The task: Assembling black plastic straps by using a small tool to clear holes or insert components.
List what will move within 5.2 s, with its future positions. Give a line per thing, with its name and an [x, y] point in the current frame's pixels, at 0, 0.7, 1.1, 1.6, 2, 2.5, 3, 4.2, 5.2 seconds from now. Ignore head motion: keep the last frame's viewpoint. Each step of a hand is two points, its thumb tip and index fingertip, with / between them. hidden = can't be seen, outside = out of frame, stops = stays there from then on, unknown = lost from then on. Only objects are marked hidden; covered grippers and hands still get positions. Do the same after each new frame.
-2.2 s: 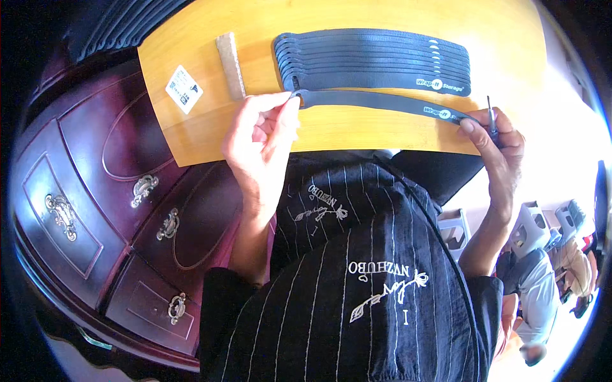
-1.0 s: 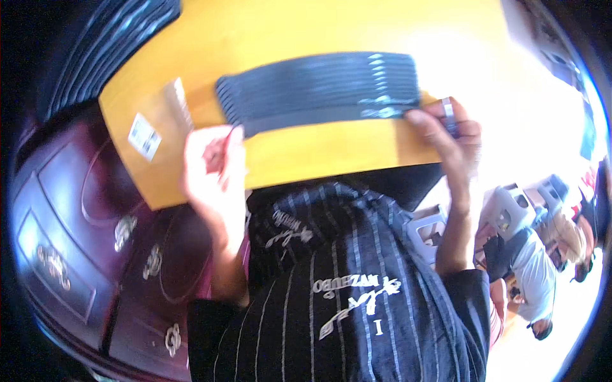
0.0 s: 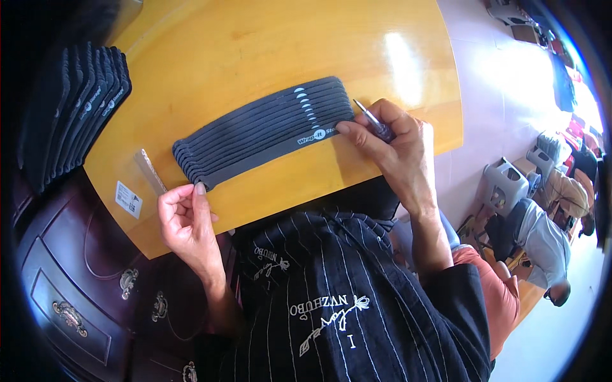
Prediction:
sheet of overlapping black straps: [263, 128] [263, 128] [263, 128] [263, 128] [263, 128] [263, 128] [263, 128] [252, 208] [238, 200]
small purple-handled screwdriver: [374, 121] [376, 96] [296, 112] [384, 82] [325, 82] [339, 80] [341, 76] [408, 177] [368, 195]
left hand: [199, 187]/[192, 188] [199, 180]/[192, 183] [204, 157]/[216, 149] [190, 194]/[178, 153] [255, 121]/[218, 84] [235, 122]/[194, 84] [231, 118]/[195, 84] [151, 220]/[185, 209] [160, 226]/[165, 207]
right hand: [345, 128]/[361, 129] [345, 111]/[358, 112] [271, 130]/[291, 141] [353, 82]/[353, 102] [314, 87]/[331, 89] [325, 85]/[345, 76] [317, 87]/[338, 87] [361, 171]/[375, 175] [331, 196]/[346, 192]

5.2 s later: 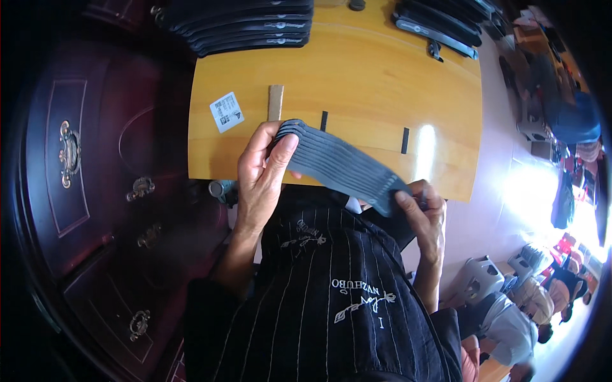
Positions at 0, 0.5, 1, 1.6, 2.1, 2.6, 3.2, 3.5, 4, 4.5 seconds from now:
sheet of overlapping black straps: [342, 165] [383, 198] [375, 219] [396, 213] [334, 231] [371, 215] [370, 213] [373, 217] [374, 222] [384, 220]
small purple-handled screwdriver: [422, 202] [429, 166] [416, 166] [429, 159] [385, 173] [415, 179] [396, 174] [412, 155] [412, 159] [428, 170]
left hand: [293, 138]/[298, 131] [380, 170]/[372, 143] [380, 176]/[387, 164] [413, 185]/[423, 178] [358, 181]/[356, 176] [363, 198]/[373, 193] [359, 205]/[375, 204] [355, 247]/[370, 243] [356, 257]/[378, 255] [374, 197]/[380, 186]
right hand: [399, 194]/[405, 198] [413, 169]/[407, 160] [413, 183]/[407, 178] [421, 173]/[409, 178] [378, 189]/[384, 184] [395, 190]/[389, 194] [383, 185]/[370, 182] [393, 165]/[386, 163] [401, 161]/[387, 161] [410, 180]/[391, 178]

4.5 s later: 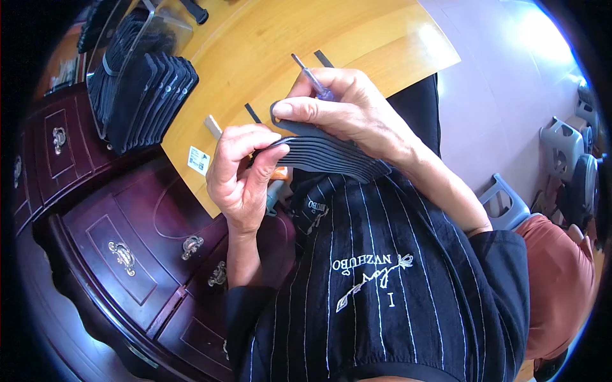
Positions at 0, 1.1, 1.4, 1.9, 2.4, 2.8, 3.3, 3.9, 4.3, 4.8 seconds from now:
sheet of overlapping black straps: [330, 156] [351, 168] [334, 163] [330, 156] [327, 157] [321, 158] [316, 161] [321, 160] [325, 166] [335, 175]
small purple-handled screwdriver: [314, 78] [332, 75] [319, 72] [315, 71] [318, 74] [319, 76] [321, 78] [332, 85] [322, 85] [341, 103]
left hand: [287, 146]/[272, 136] [317, 222]/[311, 207] [283, 160]/[269, 149] [277, 132]/[262, 125] [276, 126]/[251, 114] [279, 122]/[252, 98] [282, 119]/[271, 98] [262, 116]/[257, 110] [284, 133]/[258, 121] [293, 148]/[276, 135]
right hand: [285, 108]/[291, 116] [306, 91]/[316, 106] [291, 94]/[301, 108] [282, 100]/[291, 114] [283, 100]/[290, 115] [287, 97]/[291, 115] [285, 99]/[293, 112] [300, 109]/[298, 114] [295, 105]/[296, 118] [303, 124]/[307, 133]

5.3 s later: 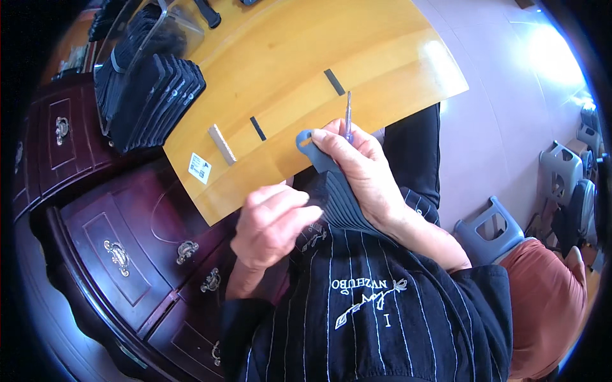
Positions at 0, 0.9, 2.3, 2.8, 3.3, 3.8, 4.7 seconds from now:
sheet of overlapping black straps: [342, 201] [321, 198] [316, 203] [307, 192] [303, 200] [257, 175] [296, 113]
small purple-handled screwdriver: [348, 118] [362, 135] [370, 151] [339, 143] [318, 156] [337, 152] [345, 66]
left hand: [315, 206]/[316, 202] [300, 187]/[283, 162] [299, 167]/[294, 142] [271, 157]/[266, 143] [259, 159]/[260, 152] [191, 162]/[203, 150] [231, 169]/[216, 158]
right hand: [322, 133]/[322, 142] [314, 145]/[316, 147] [315, 164]/[320, 161] [298, 183]/[307, 157] [287, 182]/[294, 170] [309, 171]/[316, 163] [335, 100]/[343, 99]

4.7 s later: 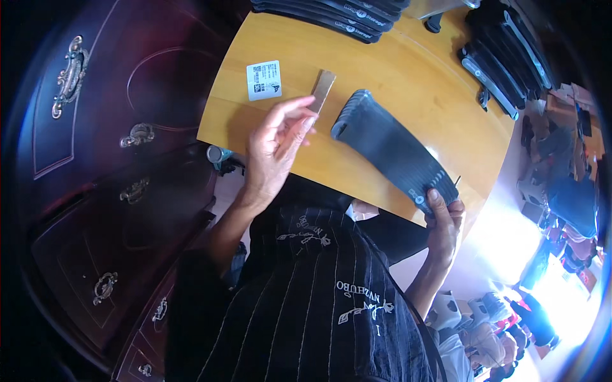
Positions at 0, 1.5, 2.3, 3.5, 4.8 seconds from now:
sheet of overlapping black straps: [394, 151] [385, 154] [476, 169] [455, 148] outside
small purple-handled screwdriver: [456, 183] [456, 191] hidden hidden outside
left hand: [315, 124]/[311, 95] [332, 103]/[330, 101] [393, 122]/[403, 101] [449, 126]/[460, 106] outside
right hand: [431, 187]/[428, 185] [422, 198]/[426, 193] [461, 219]/[476, 210] [462, 200]/[475, 182] outside

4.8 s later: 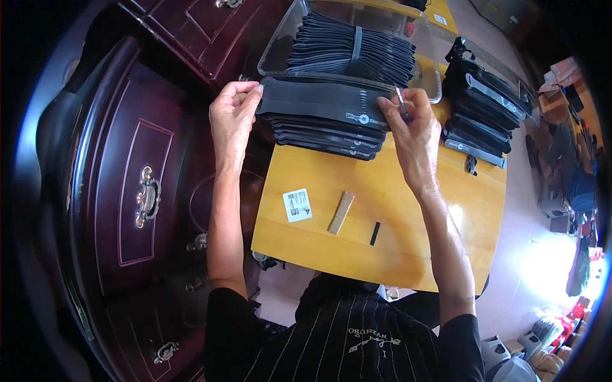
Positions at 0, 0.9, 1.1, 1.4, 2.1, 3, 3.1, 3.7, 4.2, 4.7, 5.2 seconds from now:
small purple-handled screwdriver: [402, 104] [392, 102] [423, 127] [492, 156] [497, 175] [489, 176] [490, 176] [484, 173] [480, 170] [489, 182] [486, 183]
single black strap: hidden hidden hidden [465, 149] [476, 157] [471, 161] [471, 161] [467, 160] [467, 162] [471, 165] [472, 166]
left hand: [261, 88]/[259, 87] [262, 85]/[261, 83] [242, 90]/[243, 85] [272, 122]/[276, 111] [479, 153]/[482, 150] [484, 161]/[483, 157] stops
right hand: [383, 100]/[397, 101] [383, 104]/[395, 106] [418, 125]/[425, 132] [487, 154]/[493, 152] [491, 175]/[497, 169] [486, 179]/[493, 177] [487, 179]/[494, 178] [484, 181]/[489, 173] [481, 179]/[486, 175] [486, 185]/[493, 183] [483, 186]/[487, 188]

